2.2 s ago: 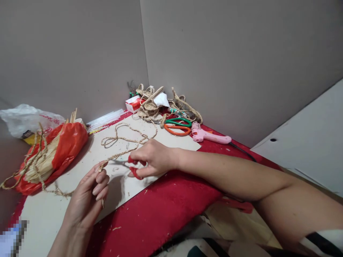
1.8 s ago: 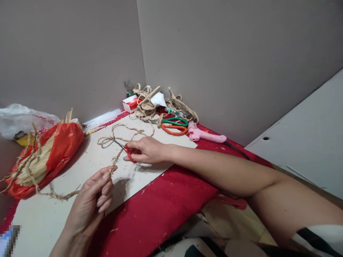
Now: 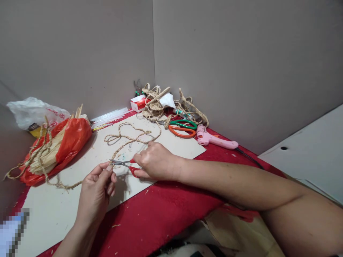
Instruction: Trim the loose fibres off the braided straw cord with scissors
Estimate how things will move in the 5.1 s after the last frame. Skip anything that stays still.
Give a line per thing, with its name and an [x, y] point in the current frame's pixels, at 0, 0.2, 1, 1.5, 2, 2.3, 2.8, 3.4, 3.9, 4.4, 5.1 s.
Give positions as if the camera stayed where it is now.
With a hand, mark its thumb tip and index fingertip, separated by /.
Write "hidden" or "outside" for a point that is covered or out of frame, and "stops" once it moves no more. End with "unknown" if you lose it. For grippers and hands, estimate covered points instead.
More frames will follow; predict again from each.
left hand: [114, 164]/[112, 166] [113, 164]/[111, 168] [108, 167]/[110, 161] [113, 168]/[112, 154] [111, 166]/[111, 155] [115, 166]/[113, 165] [112, 164]/[112, 162] [114, 165]/[114, 163] [109, 164]/[109, 161] [115, 166]/[113, 167] [113, 166]/[111, 163]
right hand: [133, 173]/[140, 162] [134, 174]/[141, 164] [132, 174]/[137, 163] [133, 179]/[139, 167] [134, 176]/[142, 173] [135, 174]/[143, 169] [135, 168]/[141, 167] [134, 173]/[142, 165] [134, 169]/[140, 163] [134, 173]/[141, 165] [134, 174]/[139, 162]

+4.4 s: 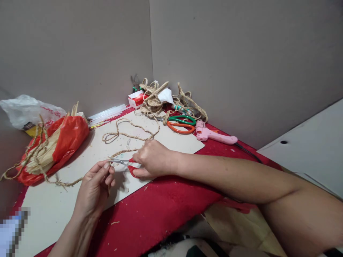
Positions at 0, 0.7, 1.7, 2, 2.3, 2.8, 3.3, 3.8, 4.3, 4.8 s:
small red-handled scissors: [126, 163] [125, 163] [126, 160] [125, 162] [125, 158] [125, 161] [133, 136] [133, 133] [134, 130] [142, 117]
long braided straw cord: [110, 160] [107, 160] [109, 162] [107, 160] [110, 161] [108, 159] [110, 158] [122, 168] [119, 167] [111, 160]
left hand: [112, 165]/[111, 165] [109, 164]/[108, 161] [111, 164]/[110, 164] [109, 163]/[108, 162] [111, 164]/[110, 162] [111, 167]/[109, 162] [111, 166]/[110, 162] [122, 172]/[119, 164] [122, 173]/[119, 169] [111, 165]/[116, 165]
right hand: [132, 171]/[139, 162] [131, 171]/[137, 159] [133, 166]/[139, 162] [131, 170]/[137, 159] [132, 164]/[138, 159] [130, 168]/[136, 159] [128, 145]/[129, 145] [127, 142]/[141, 148] [130, 140]/[141, 144] [139, 123]/[143, 127]

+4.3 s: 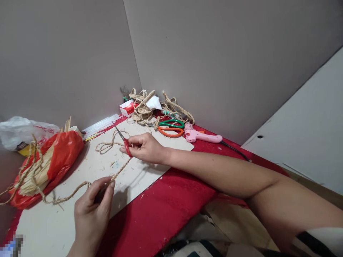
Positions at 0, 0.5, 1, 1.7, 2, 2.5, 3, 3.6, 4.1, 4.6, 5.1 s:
small red-handled scissors: [125, 141] [132, 128] [119, 174] [122, 174] [122, 171] [122, 175] [123, 172] [122, 169] [123, 172] stops
long braided straw cord: [113, 178] [105, 173] [101, 171] [105, 172] [104, 172] [108, 171] [106, 169] [104, 170] stops
left hand: [116, 184]/[113, 181] [106, 177]/[111, 177] [102, 176]/[105, 178] [107, 177]/[108, 178] [105, 176]/[106, 177] [110, 176]/[110, 177] [106, 176]/[105, 172] [105, 178]/[103, 174] [103, 176]/[104, 175] [104, 176]/[103, 176] [106, 176]/[104, 175]
right hand: [121, 151]/[133, 153] [130, 133]/[135, 136] [126, 182]/[135, 173] [131, 179]/[137, 172] [130, 176]/[137, 173] [130, 180]/[137, 175] [129, 178]/[138, 169] [131, 176]/[140, 171] [132, 178]/[141, 172] [132, 174]/[140, 170] [131, 180]/[138, 169]

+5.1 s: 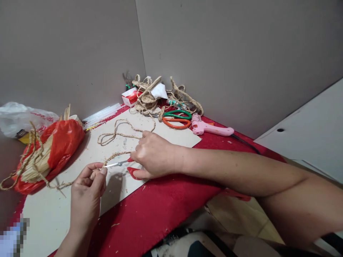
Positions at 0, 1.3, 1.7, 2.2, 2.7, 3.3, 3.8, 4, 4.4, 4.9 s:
small red-handled scissors: [124, 164] [124, 148] [125, 147] [115, 163] [119, 158] [122, 164] [123, 162] stops
long braided straw cord: [105, 163] [103, 165] [105, 165] [113, 166] [106, 162] [105, 162] [107, 163] [106, 163] [106, 162] [109, 164]
left hand: [106, 167]/[104, 166] [103, 168]/[100, 168] [105, 171]/[103, 167] [126, 177]/[127, 180] [109, 167]/[108, 168] [107, 170]/[103, 165] [109, 169]/[105, 166] [108, 169]/[104, 165] [107, 169]/[103, 166] [112, 170]/[108, 167]
right hand: [133, 172]/[140, 161] [129, 155]/[136, 155] [117, 158]/[126, 162] [126, 169]/[124, 163] [125, 166]/[124, 159] [129, 173]/[133, 158] [132, 169]/[137, 157] [133, 165]/[138, 158] [133, 163]/[138, 158] [134, 166]/[140, 160]

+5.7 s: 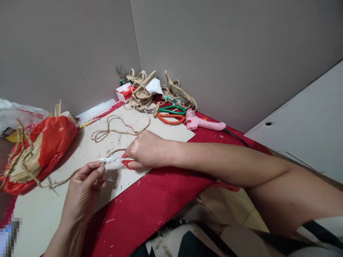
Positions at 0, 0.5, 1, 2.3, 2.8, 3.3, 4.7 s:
small red-handled scissors: [119, 160] [119, 160] [118, 159] [118, 120] [122, 119] [130, 117] [117, 159]
long braided straw cord: [103, 162] [100, 161] [103, 161] [109, 173] [113, 169] [94, 158] [100, 162]
left hand: [105, 167]/[101, 165] [103, 166]/[99, 163] [105, 167]/[101, 165] [104, 175]/[110, 180] [111, 172]/[116, 170] [93, 164]/[99, 158] [99, 166]/[99, 162]
right hand: [128, 164]/[135, 157] [127, 164]/[134, 156] [129, 160]/[135, 158] [120, 129]/[131, 131] [125, 128]/[130, 129] [124, 124]/[129, 127] [125, 165]/[131, 156]

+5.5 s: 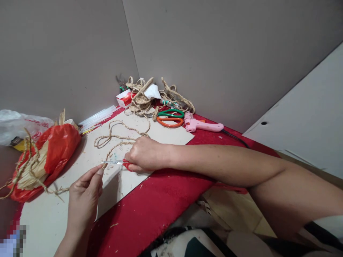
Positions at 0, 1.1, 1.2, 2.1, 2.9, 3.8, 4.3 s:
small red-handled scissors: [121, 163] [120, 133] [123, 126] [93, 118] [116, 159] [117, 164] [119, 162]
long braided straw cord: [105, 164] [107, 170] [111, 169] [90, 165] [94, 165] [101, 166] [102, 164]
left hand: [103, 170]/[104, 166] [103, 173]/[111, 166] [108, 176]/[114, 167] [91, 167]/[97, 165] [96, 167]/[101, 164] [103, 170]/[104, 168] [102, 169]/[105, 170]
right hand: [129, 165]/[134, 162] [113, 140]/[117, 147] [118, 126]/[121, 140] [84, 125]/[99, 126] [123, 166]/[126, 156] [124, 172]/[129, 161] [126, 169]/[130, 158]

